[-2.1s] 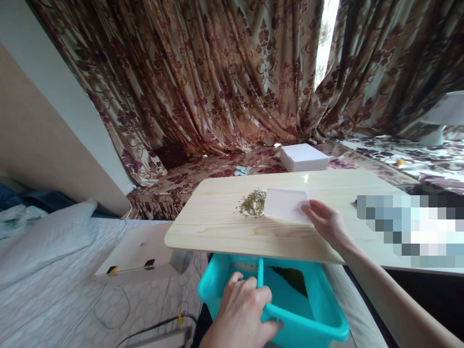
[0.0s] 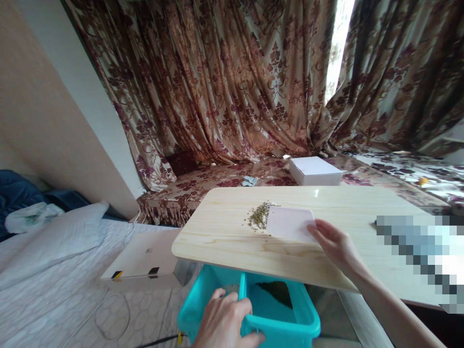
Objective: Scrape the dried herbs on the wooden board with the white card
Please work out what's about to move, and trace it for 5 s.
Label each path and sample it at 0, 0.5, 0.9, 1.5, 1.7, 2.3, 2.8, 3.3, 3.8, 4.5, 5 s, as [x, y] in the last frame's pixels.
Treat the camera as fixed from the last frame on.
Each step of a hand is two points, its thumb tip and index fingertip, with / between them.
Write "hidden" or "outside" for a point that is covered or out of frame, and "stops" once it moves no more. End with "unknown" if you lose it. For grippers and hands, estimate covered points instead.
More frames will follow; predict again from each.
white plastic card: [291, 223] [284, 221] [294, 227] [282, 225] [281, 231] [319, 225] [303, 219] [293, 221] [295, 223] [288, 221] [287, 223]
turquoise two-compartment bin: [250, 308] [250, 308] [251, 311] [249, 312] [249, 312] [293, 326] [307, 330] [306, 329] [305, 329] [281, 328] [255, 319]
left hand: [257, 338]/[251, 323] [258, 340]/[249, 322] [257, 335]/[249, 326] [256, 333]/[248, 330] [256, 332]/[247, 329] outside/[291, 344] outside/[304, 347] outside/[303, 346] outside/[301, 346] outside [262, 342]/[253, 338]
right hand: [306, 225]/[305, 225] [298, 222]/[298, 223] [309, 228]/[309, 228] [296, 224]/[295, 226] [297, 232]/[297, 235] [338, 230]/[338, 228] [317, 221]/[316, 221] [306, 222]/[305, 222] [310, 226]/[308, 225] [302, 222]/[300, 222] [300, 222]/[299, 223]

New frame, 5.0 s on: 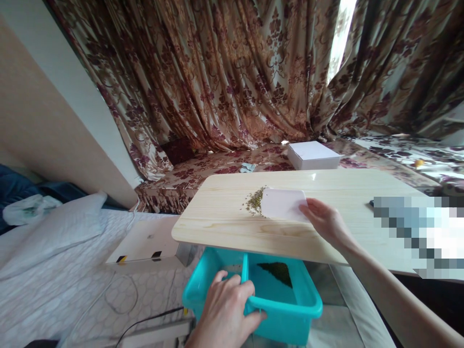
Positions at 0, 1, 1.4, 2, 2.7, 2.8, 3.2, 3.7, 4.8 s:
white plastic card: [284, 205] [286, 210] [290, 225] [287, 204] [282, 201] [281, 202] [282, 203] [281, 207] [281, 223]
turquoise two-compartment bin: [253, 292] [251, 290] [252, 289] [252, 290] [251, 288] [250, 289] [250, 288] [247, 288] [244, 287]
left hand: [259, 311]/[251, 308] [260, 307]/[250, 306] [260, 306]/[250, 304] [260, 307]/[249, 304] [258, 306]/[249, 303] [258, 306]/[248, 303] [257, 306]/[247, 304] [256, 305]/[248, 301] [253, 302]/[244, 300]
right hand: [297, 204]/[297, 205] [302, 211]/[301, 211] [308, 223]/[305, 222] [298, 205]/[299, 205] [295, 202]/[294, 201] [294, 202]/[293, 201] [295, 203]/[293, 203] [294, 206]/[293, 205] [300, 222]/[296, 221]

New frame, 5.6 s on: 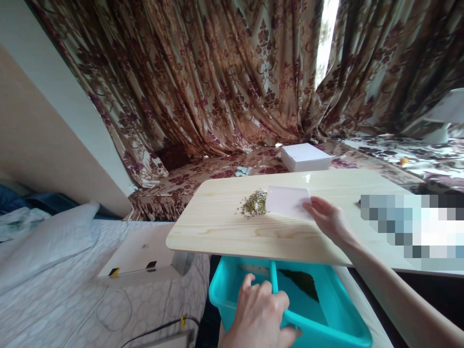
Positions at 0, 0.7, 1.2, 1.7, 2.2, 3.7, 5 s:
white plastic card: [289, 201] [281, 202] [288, 204] [284, 207] stops
turquoise two-compartment bin: [285, 303] [280, 303] [269, 300] [261, 299] [258, 298] [256, 298] [252, 297]
left hand: [296, 331]/[285, 316] [289, 332]/[277, 317] [278, 334]/[267, 315] [269, 321]/[261, 312] [265, 317]/[257, 311] [264, 315]/[256, 309] [262, 314]/[251, 310]

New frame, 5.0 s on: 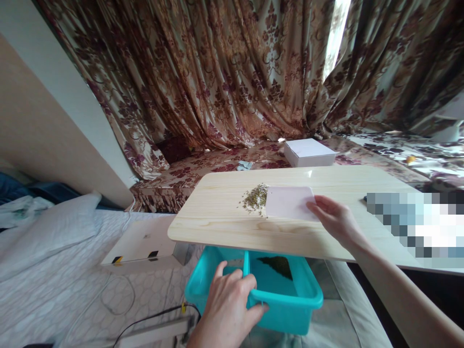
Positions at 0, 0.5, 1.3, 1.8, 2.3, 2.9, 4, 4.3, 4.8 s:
white plastic card: [290, 203] [294, 207] [294, 205] [288, 208] [287, 206] [284, 200] stops
turquoise two-compartment bin: [254, 288] [254, 288] [254, 289] [254, 289] [254, 288] [253, 287] [246, 280] stops
left hand: [263, 305]/[253, 300] [262, 304]/[253, 301] [262, 304]/[254, 299] [261, 304]/[254, 301] [261, 304]/[254, 300] [261, 304]/[252, 301] [253, 302]/[247, 291] stops
right hand: [305, 203]/[304, 202] [308, 206]/[306, 206] [312, 206]/[309, 205] [303, 207]/[301, 207] [303, 206]/[300, 205] [298, 200]/[296, 199] [298, 201]/[296, 201] [295, 197]/[292, 198] [295, 198]/[293, 200]

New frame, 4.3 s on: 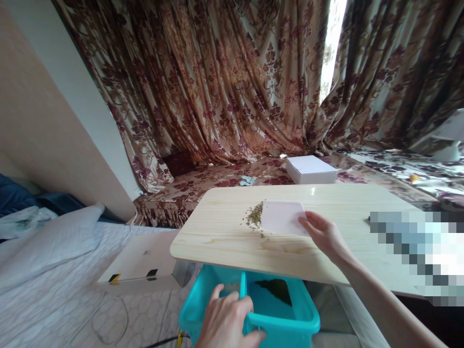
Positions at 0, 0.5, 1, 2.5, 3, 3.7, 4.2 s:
white plastic card: [283, 217] [284, 219] [286, 227] [282, 224] [283, 227] [268, 225] [270, 242]
turquoise two-compartment bin: [250, 306] [249, 308] [248, 309] [244, 310] [241, 309] [234, 307] [231, 308]
left hand: [258, 332]/[251, 320] [257, 332]/[251, 320] [256, 329]/[249, 324] [256, 326]/[246, 324] [253, 325]/[244, 318] [244, 322]/[236, 319] [242, 323]/[234, 319]
right hand: [297, 216]/[295, 217] [298, 218]/[296, 219] [301, 225]/[300, 225] [296, 223]/[295, 223] [297, 227]/[296, 227] [282, 223]/[280, 223] [284, 240]/[281, 240]

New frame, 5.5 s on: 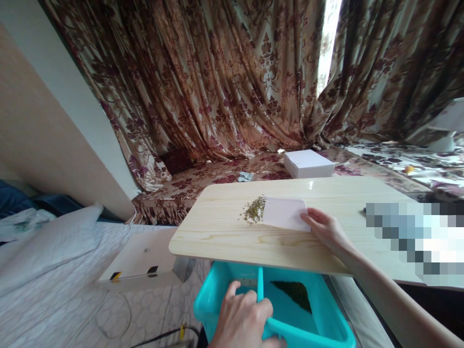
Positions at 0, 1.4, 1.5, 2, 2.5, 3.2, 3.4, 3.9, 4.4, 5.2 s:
white plastic card: [285, 214] [282, 225] [277, 225] [271, 218] [279, 243] [310, 211] [310, 211] [315, 212] [313, 209] [303, 204]
turquoise two-compartment bin: [272, 307] [251, 303] [250, 302] [248, 303] [251, 304] [300, 316] [301, 319] [300, 317] [296, 312] [296, 310]
left hand: [280, 346]/[268, 322] [260, 321]/[250, 313] [260, 321]/[249, 314] [258, 320]/[247, 315] [262, 319]/[250, 316] outside/[299, 325] outside/[298, 331] outside/[291, 340] [303, 346]/[291, 333] outside/[296, 336]
right hand: [299, 212]/[298, 214] [296, 224]/[297, 226] [292, 223]/[293, 227] [282, 216]/[285, 220] [295, 237]/[293, 242] [327, 214]/[325, 214] [328, 214]/[325, 214] [331, 217]/[329, 217] [329, 214]/[328, 214] [316, 207]/[316, 205]

